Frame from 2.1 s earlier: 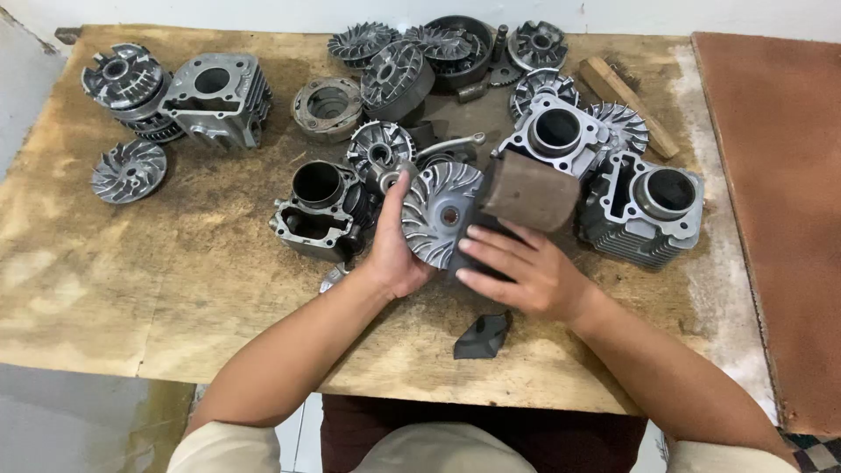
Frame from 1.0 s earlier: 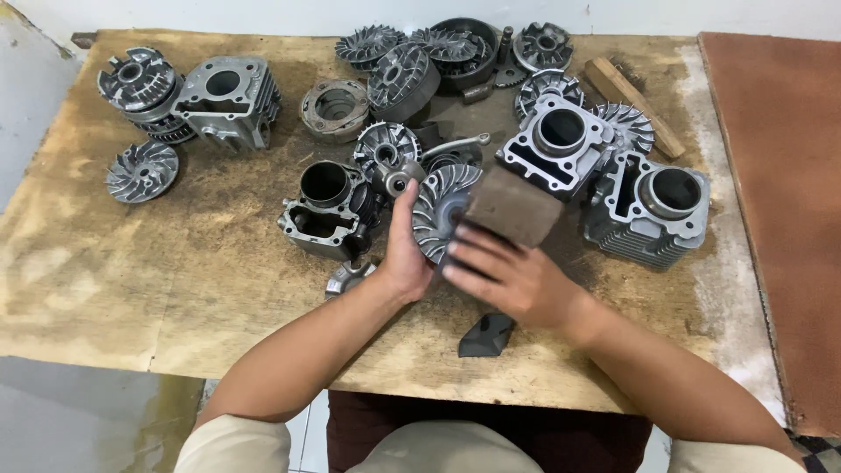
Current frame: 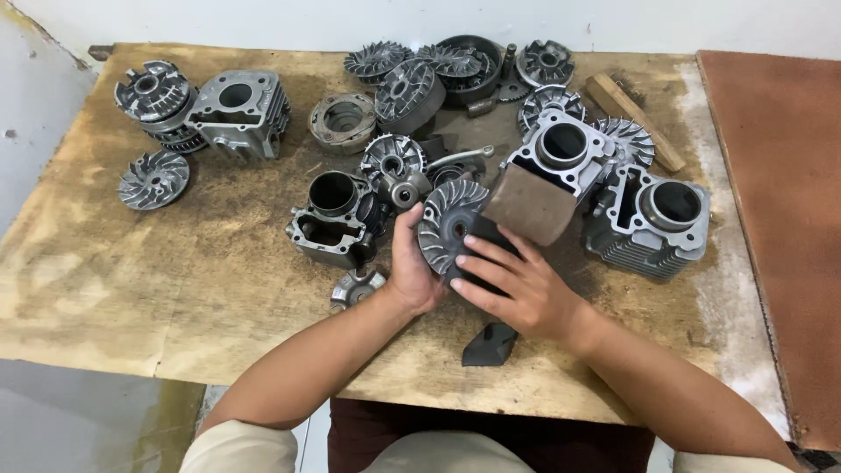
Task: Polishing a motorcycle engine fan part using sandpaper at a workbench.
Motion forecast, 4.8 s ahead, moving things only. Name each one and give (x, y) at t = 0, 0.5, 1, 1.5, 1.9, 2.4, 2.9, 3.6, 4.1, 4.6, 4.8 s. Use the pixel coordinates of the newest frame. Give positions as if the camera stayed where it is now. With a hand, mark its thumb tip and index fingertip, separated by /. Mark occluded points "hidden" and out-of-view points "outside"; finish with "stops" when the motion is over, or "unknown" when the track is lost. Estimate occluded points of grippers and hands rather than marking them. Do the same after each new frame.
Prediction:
curled brown-backed sandpaper sheet: (515, 223) (502, 237) (493, 243) (519, 221) (502, 227) (520, 223) (506, 233) (503, 227) (506, 239) (517, 227) (503, 242)
left hand: (407, 194)/(462, 192) (410, 194)/(465, 199) (409, 205)/(460, 206) (396, 189)/(462, 178) (407, 213)/(464, 210) (402, 203)/(462, 198) (419, 207)/(470, 206) (407, 213)/(458, 205) (414, 219)/(473, 218) (410, 216)/(468, 210) (422, 209)/(482, 217)
right hand: (479, 299)/(454, 282) (473, 294)/(449, 284) (470, 314)/(444, 304) (483, 287)/(455, 269) (475, 306)/(446, 288) (488, 296)/(456, 276) (476, 305)/(449, 291) (474, 301)/(449, 286) (473, 309)/(446, 294) (485, 295)/(455, 279) (469, 314)/(442, 306)

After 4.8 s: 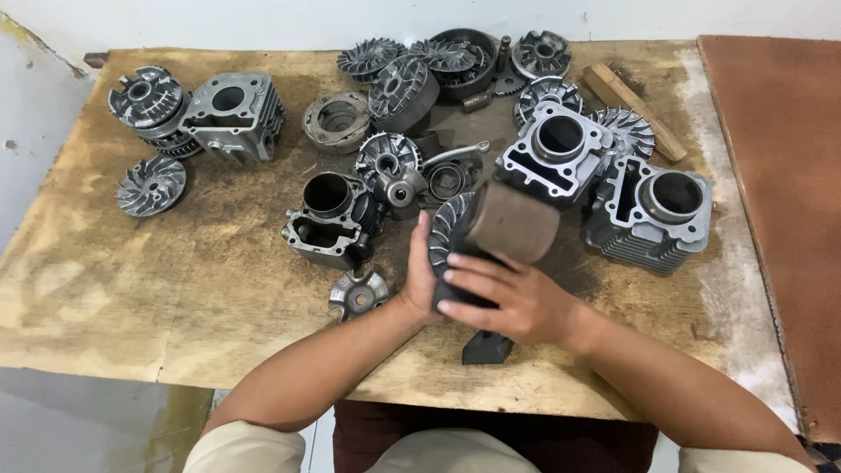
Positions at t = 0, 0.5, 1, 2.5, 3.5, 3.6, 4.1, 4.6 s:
silver finned fan disc: (447, 234) (461, 257) (466, 266) (468, 246) (463, 232) (462, 232) (464, 237) (463, 241)
curled brown-backed sandpaper sheet: (499, 238) (524, 216) (524, 219) (581, 181) (573, 178) (584, 176) (569, 189) (560, 191)
left hand: (418, 207)/(479, 213) (433, 213)/(492, 220) (453, 216)/(502, 224) (431, 206)/(477, 206) (419, 193)/(469, 189) (416, 193)/(466, 188) (426, 206)/(465, 202) (427, 219)/(460, 210)
right hand: (466, 312)/(439, 305) (491, 289)/(456, 272) (487, 279)/(456, 272) (524, 232)/(491, 218) (519, 221)/(494, 204) (530, 217)/(498, 200) (520, 228)/(484, 221) (520, 224)/(486, 214)

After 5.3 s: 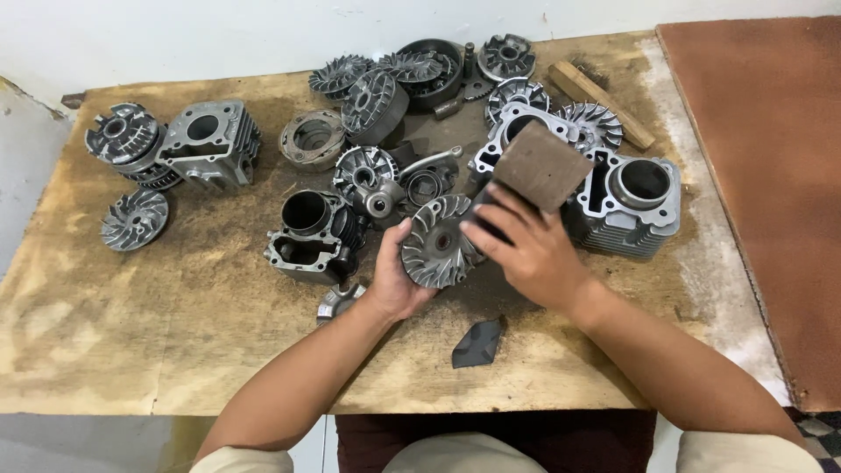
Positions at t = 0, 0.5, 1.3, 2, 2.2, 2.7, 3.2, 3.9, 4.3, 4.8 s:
silver finned fan disc: (443, 242) (436, 235) (435, 231) (438, 239) (432, 234) (431, 234) (430, 228) (418, 223) (428, 228) (416, 223)
curled brown-backed sandpaper sheet: (531, 179) (546, 172) (561, 166) (529, 185) (541, 177) (530, 182) (528, 180) (535, 176) (523, 183) (535, 181)
left hand: (403, 225)/(437, 216) (388, 207)/(434, 192) (376, 207)/(429, 193) (392, 221)/(431, 207) (379, 213)/(422, 195) (380, 218)/(419, 198) (372, 208)/(418, 189) (359, 211)/(397, 186) (369, 215)/(407, 191) (353, 213)/(391, 185)
right hand: (492, 227)/(459, 222) (505, 218)/(475, 205) (513, 212)/(480, 194) (482, 241)/(452, 229) (503, 223)/(472, 207) (493, 231)/(461, 216) (489, 233)/(456, 218) (491, 230)/(463, 214) (482, 237)/(456, 220) (492, 228)/(467, 210)

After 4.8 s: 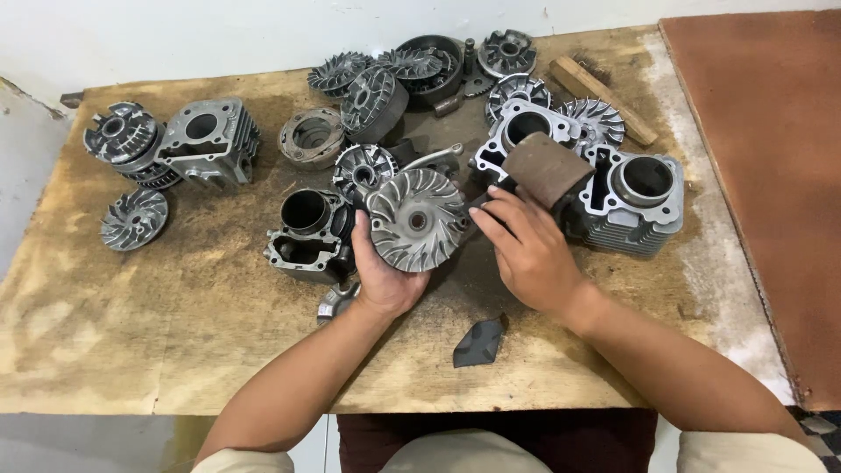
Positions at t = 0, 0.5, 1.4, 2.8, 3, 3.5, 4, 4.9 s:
silver finned fan disc: (417, 221) (433, 228) (422, 221) (415, 211) (418, 213) (420, 216) (409, 208) (421, 215)
curled brown-backed sandpaper sheet: (537, 179) (527, 192) (528, 196) (529, 182) (523, 184) (515, 187) (521, 178) (519, 179)
left hand: (353, 210)/(392, 182) (377, 222)/(413, 196) (361, 212)/(396, 187) (352, 198)/(394, 178) (363, 199)/(401, 181) (364, 208)/(399, 186) (349, 193)/(389, 177) (370, 211)/(405, 185)

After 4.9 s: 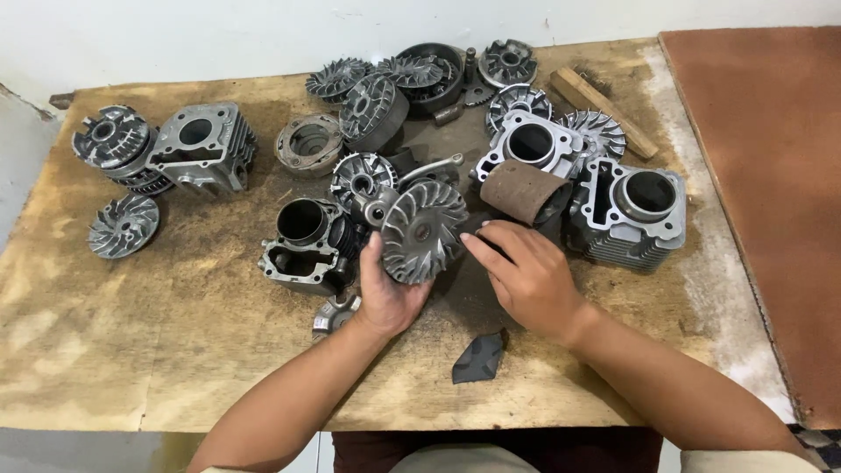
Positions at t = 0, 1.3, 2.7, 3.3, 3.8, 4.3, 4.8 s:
curled brown-backed sandpaper sheet: (522, 198) (524, 204) (540, 190) (531, 195) (530, 194) (535, 191) (528, 195)
left hand: (370, 229)/(405, 202) (363, 233)/(396, 199) (355, 214)/(397, 193) (370, 221)/(412, 202) (375, 226)/(414, 204) (371, 225)/(405, 200) (370, 221)/(407, 196)

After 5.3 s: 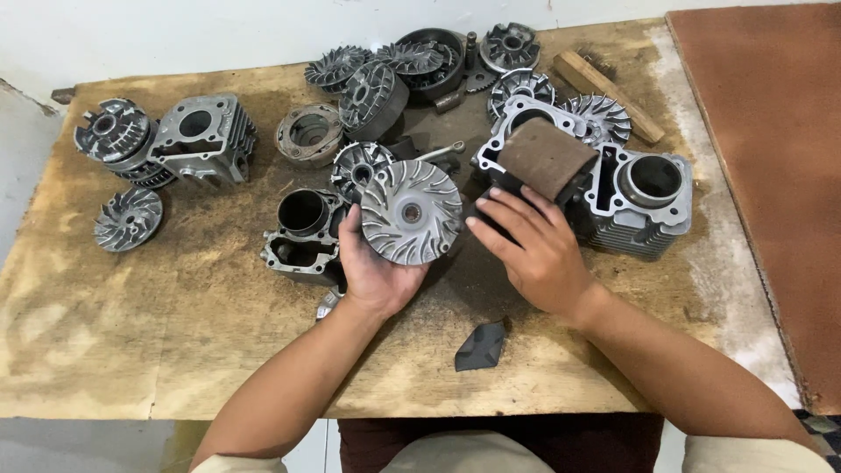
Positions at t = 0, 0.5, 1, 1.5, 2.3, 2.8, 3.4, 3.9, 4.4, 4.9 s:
silver finned fan disc: (411, 213) (422, 224) (424, 230) (425, 232) (424, 230) (428, 235) (439, 243) (451, 247) (458, 270) (466, 259)
curled brown-backed sandpaper sheet: (537, 171) (512, 199) (507, 213) (485, 241) (475, 238) (482, 241) (489, 245) (505, 233) (527, 217) (573, 187)
left hand: (350, 201)/(389, 179) (360, 192)/(419, 182) (362, 192)/(424, 185) (365, 190)/(430, 188) (368, 201)/(427, 197) (387, 207)/(445, 209) (410, 217)/(474, 223) (428, 229)/(486, 234) (428, 236)/(483, 232) (423, 233)/(472, 224)
right hand: (493, 235)/(468, 218) (487, 259)/(455, 252) (486, 276)/(453, 268) (473, 304)/(440, 298) (463, 316)/(428, 301) (463, 305)/(426, 302) (465, 312)/(427, 304) (464, 314)/(433, 293) (464, 290)/(438, 268) (500, 240)/(478, 215)

